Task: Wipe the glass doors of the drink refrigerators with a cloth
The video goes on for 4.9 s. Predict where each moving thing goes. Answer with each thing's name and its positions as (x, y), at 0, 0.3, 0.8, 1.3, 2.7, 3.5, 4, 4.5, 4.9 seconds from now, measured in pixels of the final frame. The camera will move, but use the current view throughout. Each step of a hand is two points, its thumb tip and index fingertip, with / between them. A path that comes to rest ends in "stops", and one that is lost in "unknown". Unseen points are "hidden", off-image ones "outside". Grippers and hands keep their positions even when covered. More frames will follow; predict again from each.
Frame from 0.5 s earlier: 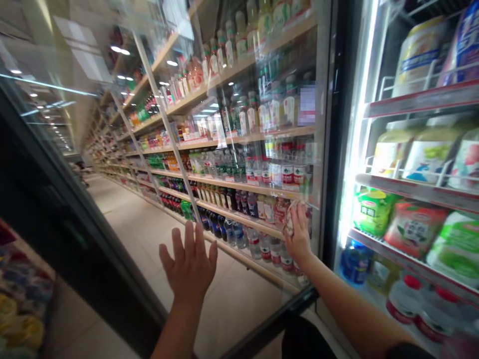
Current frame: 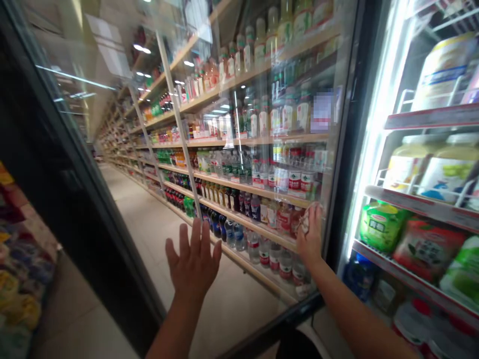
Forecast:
small white cloth: (308, 219) (285, 213) (247, 223) (221, 242) (277, 219) (314, 224) (273, 199) (226, 207) (208, 215)
black-framed glass refrigerator door: (210, 155) (207, 163) (218, 165) (216, 168) (224, 168) (218, 165) (230, 157) (229, 162) (230, 166)
left hand: (219, 239)/(206, 224) (221, 239)/(208, 224) (215, 250)/(200, 233) (204, 266)/(191, 250) (199, 267)/(182, 251) (199, 266)/(187, 254) (197, 259)/(185, 248) (199, 261)/(185, 250) (199, 264)/(183, 253)
right hand: (301, 221)/(313, 204) (276, 224)/(285, 204) (250, 235)/(239, 218) (225, 257)/(203, 249) (271, 235)/(272, 217) (308, 227)/(319, 212) (264, 216)/(265, 198) (225, 230)/(210, 213) (210, 237)/(189, 220)

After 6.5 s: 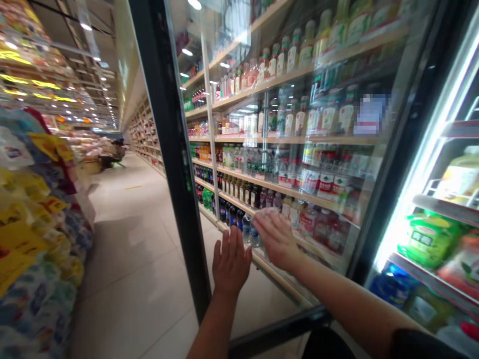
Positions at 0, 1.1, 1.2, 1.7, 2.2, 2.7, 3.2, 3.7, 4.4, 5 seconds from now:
small white cloth: (266, 218) (298, 209) (272, 227) (272, 220) (310, 201) (299, 207) (261, 227) (267, 228) (273, 223) (272, 214)
right hand: (269, 231)/(255, 219) (294, 224)/(291, 207) (278, 235)/(264, 223) (272, 234)/(258, 221) (303, 218)/(301, 199) (294, 226)/(291, 208) (267, 239)/(251, 227) (269, 240)/(251, 230) (275, 237)/(262, 222) (272, 230)/(257, 218)

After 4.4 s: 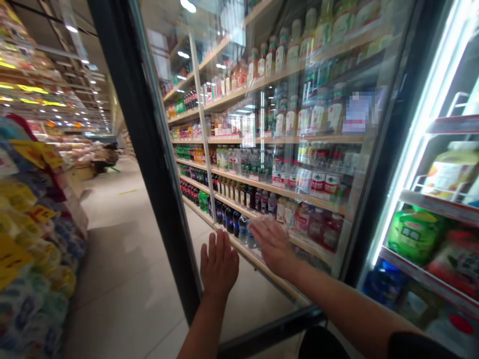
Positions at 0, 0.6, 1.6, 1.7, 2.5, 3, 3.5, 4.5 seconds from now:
small white cloth: (262, 226) (261, 217) (298, 201) (289, 223) (335, 213) (321, 212) (271, 252) (258, 283)
black-framed glass refrigerator door: (263, 158) (264, 157) (258, 155) (259, 155) (254, 153) (257, 155) (261, 160) (269, 161)
right hand: (264, 240)/(250, 226) (261, 233)/(245, 222) (295, 218)/(290, 199) (289, 233)/(277, 218) (329, 218)/(338, 202) (313, 222)/(321, 204) (274, 261)/(259, 251) (253, 298)/(242, 292)

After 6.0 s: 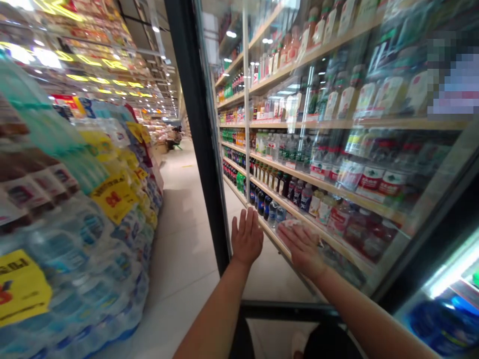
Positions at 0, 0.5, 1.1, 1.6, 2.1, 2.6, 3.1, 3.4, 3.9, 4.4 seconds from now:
small white cloth: (290, 229) (284, 228) (295, 192) (291, 197) (315, 213) (344, 210) (389, 207) (398, 228) (417, 220) (337, 180)
black-framed glass refrigerator door: (318, 150) (316, 151) (314, 148) (307, 145) (296, 138) (293, 138) (288, 139) (287, 139) (290, 140) (303, 143)
right hand: (293, 240)/(277, 230) (283, 234)/(267, 222) (286, 211)/(278, 193) (285, 214)/(273, 196) (314, 220)/(305, 204) (334, 217)/(333, 201) (377, 215)/(380, 195) (393, 224)/(404, 208) (410, 214)/(428, 198) (327, 194)/(321, 173)

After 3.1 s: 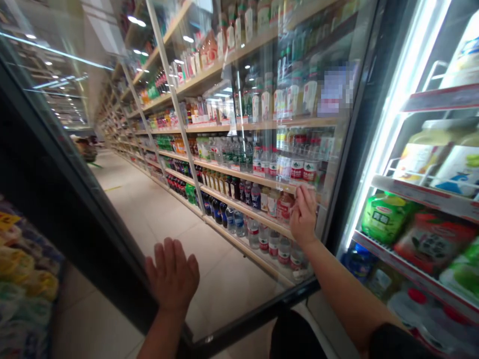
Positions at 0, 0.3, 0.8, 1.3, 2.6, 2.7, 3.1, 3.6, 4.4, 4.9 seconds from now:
small white cloth: (305, 196) (315, 211) (325, 201) (254, 185) (236, 187) (259, 165) (245, 161) (216, 145) (297, 161) (320, 189)
black-framed glass refrigerator door: (210, 148) (208, 148) (212, 148) (224, 150) (219, 149) (217, 149) (216, 147) stops
left hand: (191, 254)/(178, 244) (192, 255)/(178, 244) (193, 253)/(179, 244) (193, 253)/(179, 244) (186, 240)/(173, 224) (189, 225)/(171, 206) (196, 217)/(175, 199) stops
right hand: (299, 206)/(297, 188) (312, 209)/(317, 194) (321, 198)/(328, 182) (251, 200)/(236, 182) (240, 202)/(217, 191) (257, 186)/(244, 166) (247, 182)/(229, 160) (215, 172)/(187, 148) (290, 177)/(286, 154) (311, 196)/(317, 178)

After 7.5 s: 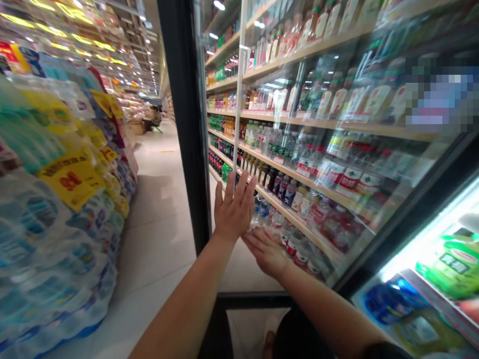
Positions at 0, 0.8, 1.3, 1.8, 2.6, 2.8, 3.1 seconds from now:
small white cloth: (260, 235) (309, 214) (312, 222) (319, 223) (384, 203) (396, 196) (360, 182)
black-framed glass refrigerator door: (305, 138) (311, 147) (310, 148) (313, 141) (309, 133) stops
right hand: (252, 249)/(238, 241) (298, 229)/(295, 215) (300, 230)/(296, 215) (307, 231)/(310, 217) (373, 208)/(385, 191) (383, 197)/(397, 181) (350, 188)/(360, 164)

